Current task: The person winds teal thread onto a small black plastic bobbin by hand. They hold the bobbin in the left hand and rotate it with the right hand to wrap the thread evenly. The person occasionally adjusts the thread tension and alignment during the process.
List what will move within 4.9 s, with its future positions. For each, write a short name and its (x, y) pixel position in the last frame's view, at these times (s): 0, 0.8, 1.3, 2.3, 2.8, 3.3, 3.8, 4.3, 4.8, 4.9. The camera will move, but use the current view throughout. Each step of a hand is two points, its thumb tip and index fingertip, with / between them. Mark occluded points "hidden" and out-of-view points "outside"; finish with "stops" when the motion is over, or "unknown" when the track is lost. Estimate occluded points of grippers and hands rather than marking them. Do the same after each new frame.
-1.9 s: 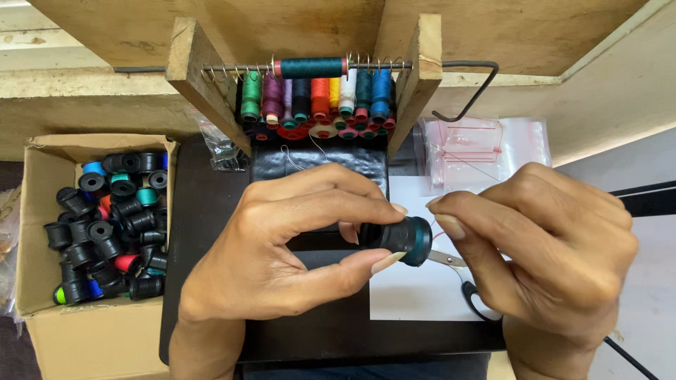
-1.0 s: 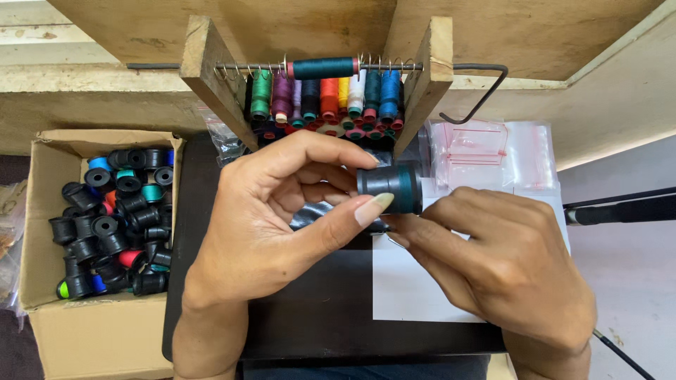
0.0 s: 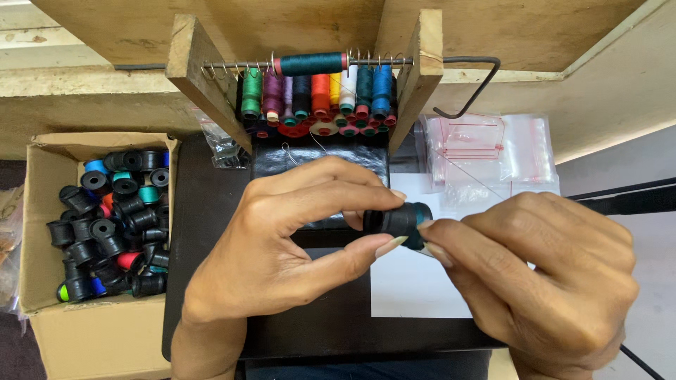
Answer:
small black plastic bobbin with teal thread: (399, 225) (404, 245) (387, 198) (402, 229) (404, 240) (405, 241) (404, 237) (389, 188) (401, 215) (406, 223)
left hand: (392, 242)/(398, 200) (389, 264)/(399, 223) (366, 222)/(367, 176) (392, 251)/(401, 208) (389, 263)/(399, 220) (388, 264)/(398, 223) (384, 262)/(390, 218) (376, 212)/(374, 166) (387, 239)/(387, 199) (392, 248)/(391, 211)
right hand: (442, 228)/(429, 227) (438, 191)/(427, 199) (408, 208)/(420, 222) (435, 234)/(431, 237) (438, 202)/(427, 210) (443, 197)/(436, 207) (437, 181)/(412, 191) (401, 241)/(394, 233) (449, 252)/(435, 258) (456, 245)/(439, 251)

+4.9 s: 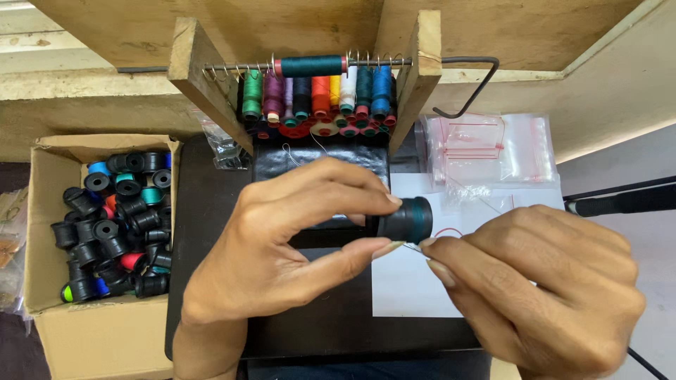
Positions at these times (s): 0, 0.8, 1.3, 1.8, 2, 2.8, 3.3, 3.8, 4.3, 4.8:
small black plastic bobbin with teal thread: (402, 221) (405, 249) (383, 185) (391, 192) (401, 205) (409, 240) (409, 245) (394, 214) (379, 181) (351, 164)
left hand: (389, 245)/(388, 209) (379, 274)/(390, 235) (367, 212)/(360, 168) (379, 218)/(377, 176) (389, 230)/(386, 194) (385, 265)/(399, 233) (381, 269)/(395, 243) (378, 248)/(368, 201) (371, 207)/(354, 169) (342, 186)/(323, 152)
right hand: (452, 243)/(436, 249) (436, 192)/(424, 204) (394, 222)/(410, 224) (415, 254)/(404, 239) (414, 254)/(413, 244) (434, 221)/(436, 217) (427, 196)/(434, 198) (425, 191)/(411, 202) (397, 223)/(381, 208) (406, 284)/(390, 249)

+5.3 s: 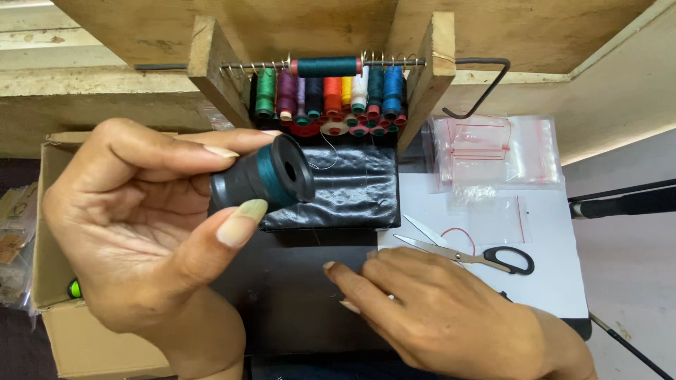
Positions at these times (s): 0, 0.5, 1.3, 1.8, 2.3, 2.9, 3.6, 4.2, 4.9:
small black plastic bobbin with teal thread: (262, 179) (275, 172) (373, 186) (409, 262) (419, 297) (413, 284) (412, 256) (420, 283) (408, 241)
left hand: (243, 210)/(206, 167) (272, 202)/(228, 163) (367, 210)/(362, 166) (389, 286)/(398, 253) (394, 318)/(410, 297) (388, 314)/(399, 277) (393, 276)/(401, 257) (396, 296)/(405, 287) (392, 262)/(392, 236)
right hand: (350, 299)/(332, 267) (355, 318)/(329, 296) (408, 340)/(394, 320) (540, 332)/(517, 308) (493, 213)/(477, 210) (437, 249)/(406, 235) (431, 328)/(427, 322) (446, 223)/(442, 224) (401, 291)/(398, 277)

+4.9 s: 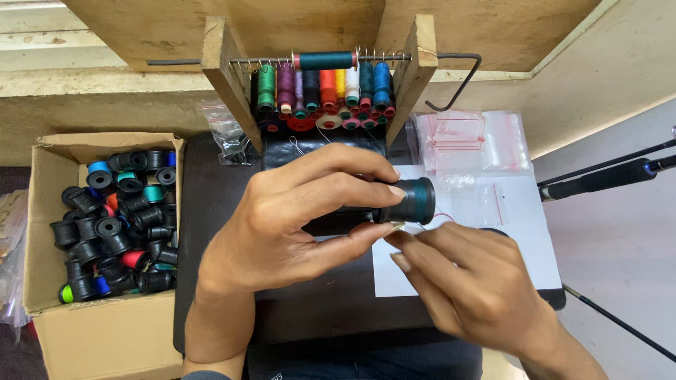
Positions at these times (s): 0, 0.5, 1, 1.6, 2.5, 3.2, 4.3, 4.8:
small black plastic bobbin with teal thread: (407, 201) (414, 221) (419, 241) (405, 199) (419, 242) (406, 203) (382, 244) (386, 307)
left hand: (393, 221)/(393, 195) (397, 244)/(404, 224) (397, 262)/(406, 245) (391, 223)/(391, 191) (398, 262)/(406, 243) (393, 226)/(389, 192) (378, 250)/(387, 223) (376, 318)/(384, 278)
right hand: (399, 256)/(395, 245) (452, 251)/(445, 244) (431, 181)/(425, 187) (407, 259)/(401, 249) (445, 203)/(442, 211) (394, 239)/(405, 248) (422, 316)/(414, 307) (433, 259)/(426, 268)

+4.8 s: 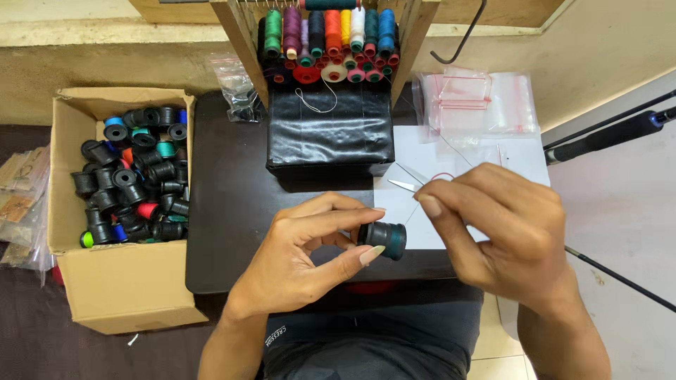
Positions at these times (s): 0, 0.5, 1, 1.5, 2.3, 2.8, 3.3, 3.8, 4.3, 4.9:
small black plastic bobbin with teal thread: (383, 240) (377, 241) (384, 259) (374, 224) (374, 237) (384, 256) (391, 267) (394, 265) (366, 226) (367, 222)
left hand: (373, 250)/(382, 213) (372, 245)/(375, 210) (372, 267)/(379, 233) (367, 246)/(363, 210) (370, 254)/(367, 221) (377, 274)/(378, 239) (379, 286)/(383, 252) (382, 286)/(384, 249) (358, 251)/(348, 216) (362, 244)/(355, 212)
right hand: (430, 190)/(423, 201) (433, 198)/(428, 210) (402, 185)/(397, 194) (382, 235)/(382, 252) (404, 265)/(405, 269) (410, 224)/(411, 236) (401, 213)/(404, 222) (398, 204)/(397, 216) (374, 245)/(373, 249) (401, 285)/(393, 282)

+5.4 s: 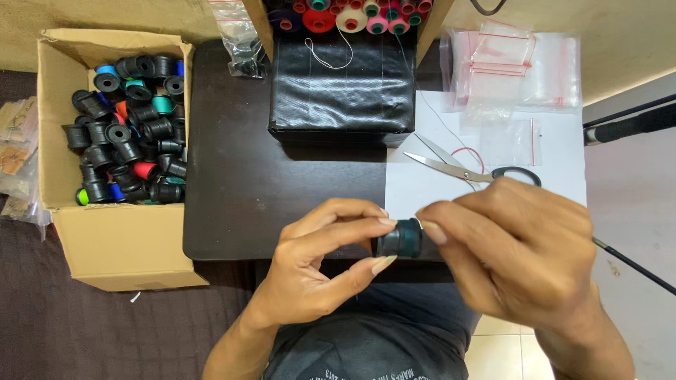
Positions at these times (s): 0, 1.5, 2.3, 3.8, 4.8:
small black plastic bobbin with teal thread: (398, 239) (388, 223) (403, 249) (392, 233) (401, 263)
left hand: (381, 259)/(389, 226) (370, 247)/(374, 212) (376, 267)/(392, 239) (370, 251)/(379, 221) (372, 281)/(387, 254)
right hand: (441, 207)/(431, 217) (407, 270)/(401, 260) (443, 211)/(430, 227) (410, 275)/(414, 273) (408, 214)/(404, 221)

